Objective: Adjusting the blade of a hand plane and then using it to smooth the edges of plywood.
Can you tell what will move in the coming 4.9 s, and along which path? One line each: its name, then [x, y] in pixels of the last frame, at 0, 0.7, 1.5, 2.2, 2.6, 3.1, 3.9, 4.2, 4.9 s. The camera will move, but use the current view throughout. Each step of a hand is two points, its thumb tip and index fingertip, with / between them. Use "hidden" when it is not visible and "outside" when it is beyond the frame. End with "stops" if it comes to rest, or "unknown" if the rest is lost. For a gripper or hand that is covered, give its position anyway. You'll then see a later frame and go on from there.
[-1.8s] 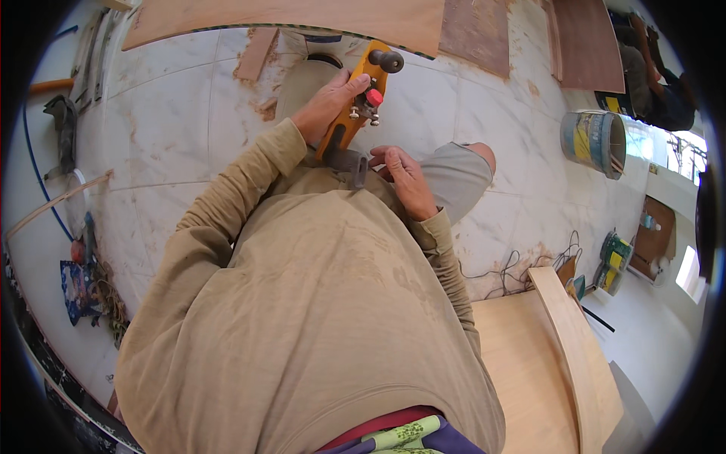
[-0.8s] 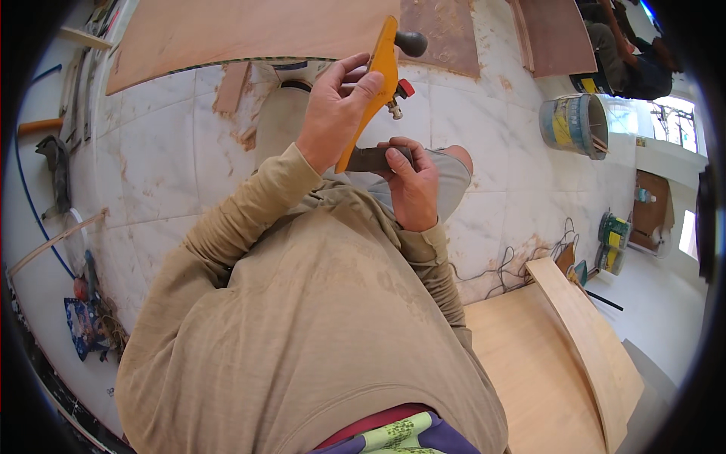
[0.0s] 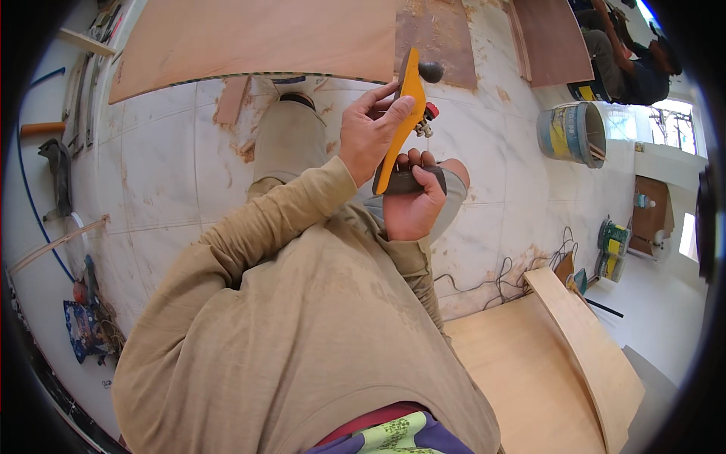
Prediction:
yellow hand plane: [408, 116] [400, 105] [406, 95] [390, 121] [392, 109] [384, 119] [406, 99] [407, 101] [378, 123]
left hand: [408, 101]/[401, 85] outside outside [349, 5]/outside [350, 0]/outside [324, 83]/[357, 39] [327, 64]/[349, 34] [329, 62]/[348, 34] [324, 72]/[342, 45]
right hand: [429, 168]/[426, 156] [430, 141]/[430, 143] [438, 129]/[438, 131] [419, 153]/[418, 159] [424, 143]/[424, 147] [416, 157]/[416, 162] [441, 102]/[423, 106] [441, 126]/[433, 139] [408, 144]/[405, 158]

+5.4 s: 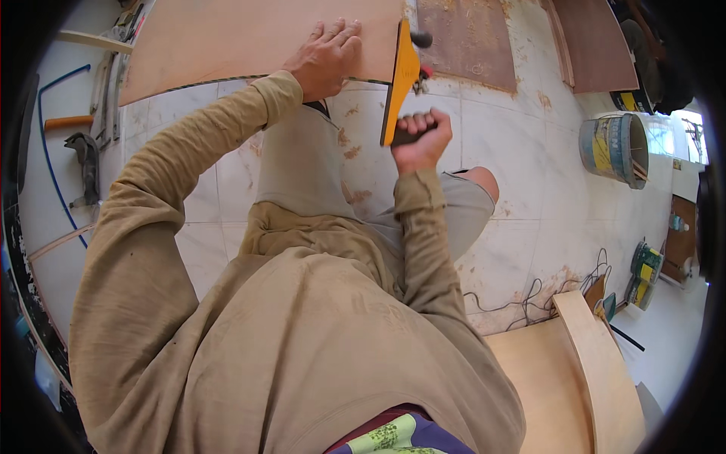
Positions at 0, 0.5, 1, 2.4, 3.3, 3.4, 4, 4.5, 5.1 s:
yellow hand plane: [405, 75] [417, 45] [414, 51] [407, 90] [472, 96] [467, 100] [480, 164] [481, 158] [474, 182]
left hand: [341, 74]/[356, 41] [348, 77]/[362, 44] [345, 78]/[356, 47] [340, 56]/[354, 34] [383, 103]/[396, 74] [433, 118]/[440, 84] [448, 190]/[482, 137] [446, 190]/[478, 136] [426, 187]/[480, 156]
right hand: [435, 109]/[431, 125] [443, 87]/[440, 101] [446, 78]/[445, 93] [444, 122]/[440, 140] [503, 151]/[494, 175] [498, 165]/[485, 181] [494, 175]/[480, 128] [485, 174]/[474, 132] [483, 170]/[470, 127]

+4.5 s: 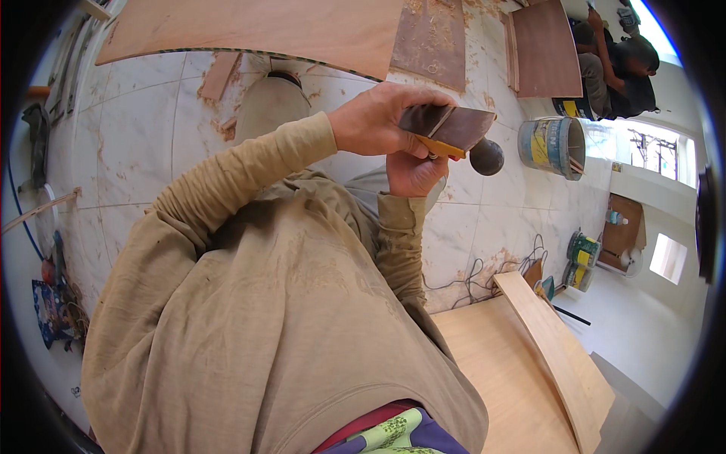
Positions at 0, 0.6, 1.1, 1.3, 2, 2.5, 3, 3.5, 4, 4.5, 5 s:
yellow hand plane: [449, 132] [443, 149] [435, 140] [434, 105] [386, 124] [403, 42] [405, 45] [417, 106] [401, 160] [395, 133] [381, 122]
left hand: [423, 153]/[453, 111] [403, 151]/[452, 127] [404, 157]/[449, 121] [426, 117]/[441, 90] [375, 105]/[366, 140] outside outside [378, 16]/outside [399, 165]/[433, 154] [376, 100]/[414, 81] outside
right hand: [449, 146]/[439, 113] [452, 140]/[440, 108] [451, 160]/[440, 116] [430, 171]/[423, 130] [370, 155]/[392, 120] [417, 20]/[408, 28] [409, 24]/[403, 36] [423, 98]/[427, 98] [410, 228]/[432, 185] [420, 175]/[424, 171] [420, 164]/[408, 176]

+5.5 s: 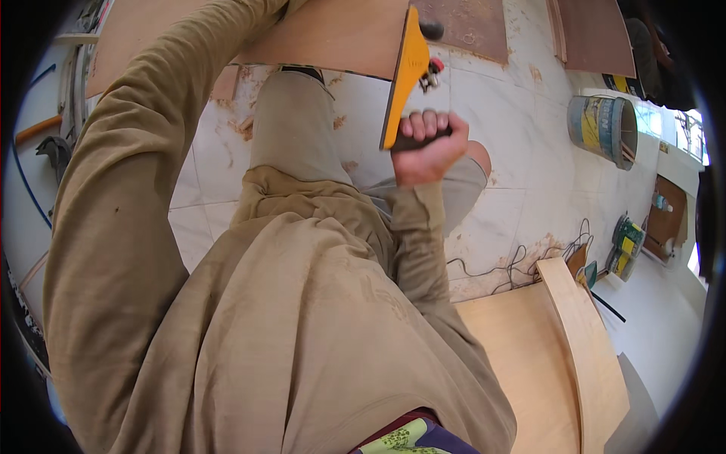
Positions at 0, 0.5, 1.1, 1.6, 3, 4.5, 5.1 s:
yellow hand plane: [412, 66] [427, 19] [408, 49] [400, 97] [413, 55] [440, 91] [405, 63]
right hand: [451, 116]/[443, 132] [465, 56]/[456, 69] [446, 88]/[437, 104] [434, 137]/[425, 152] [450, 92]/[440, 108] [475, 123]/[465, 132] [434, 100]/[428, 115]

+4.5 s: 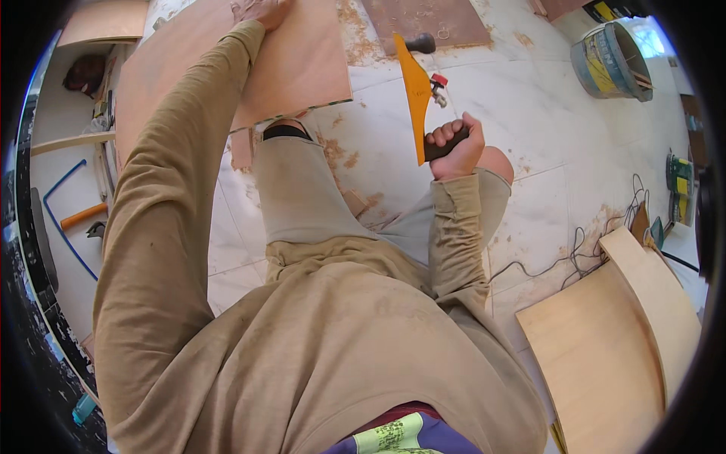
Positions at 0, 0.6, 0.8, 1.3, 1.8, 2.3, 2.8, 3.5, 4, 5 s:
yellow hand plane: [417, 93] [375, 81] [378, 101] [368, 56] [382, 82] [366, 62] [378, 114] [351, 77] [366, 103] [384, 115]
left hand: outside outside outside outside outside outside outside [286, 92]/[275, 42] [275, 128]/[293, 72] [312, 21]/outside
right hand: [466, 111]/[460, 124] [417, 105]/[417, 122] [420, 128]/[419, 145] [418, 83]/[413, 99] [428, 104]/[425, 121] [416, 98]/[413, 115] [430, 133]/[427, 151] [331, 49]/[340, 71] [343, 87]/[354, 111] [439, 143]/[439, 163]

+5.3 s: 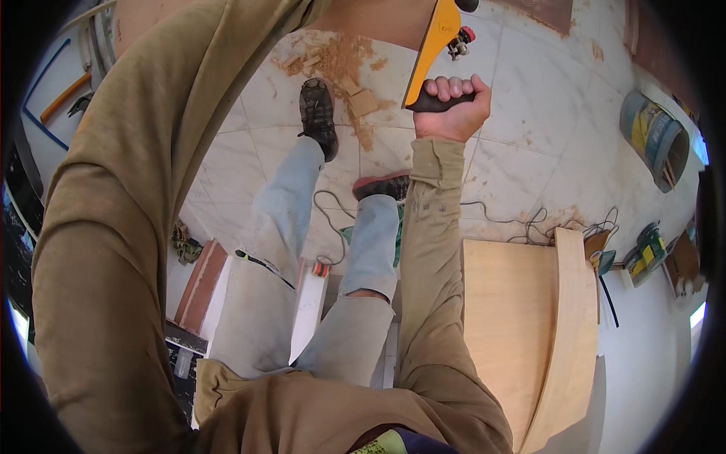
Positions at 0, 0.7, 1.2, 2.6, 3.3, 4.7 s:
yellow hand plane: [440, 36] [438, 32] [422, 79] [449, 30] [430, 50] outside
right hand: [474, 87]/[466, 103] [476, 74]/[467, 91] [465, 108]/[456, 126] [488, 81]/[481, 99] [469, 92]/[462, 109] [484, 25]/[476, 38]

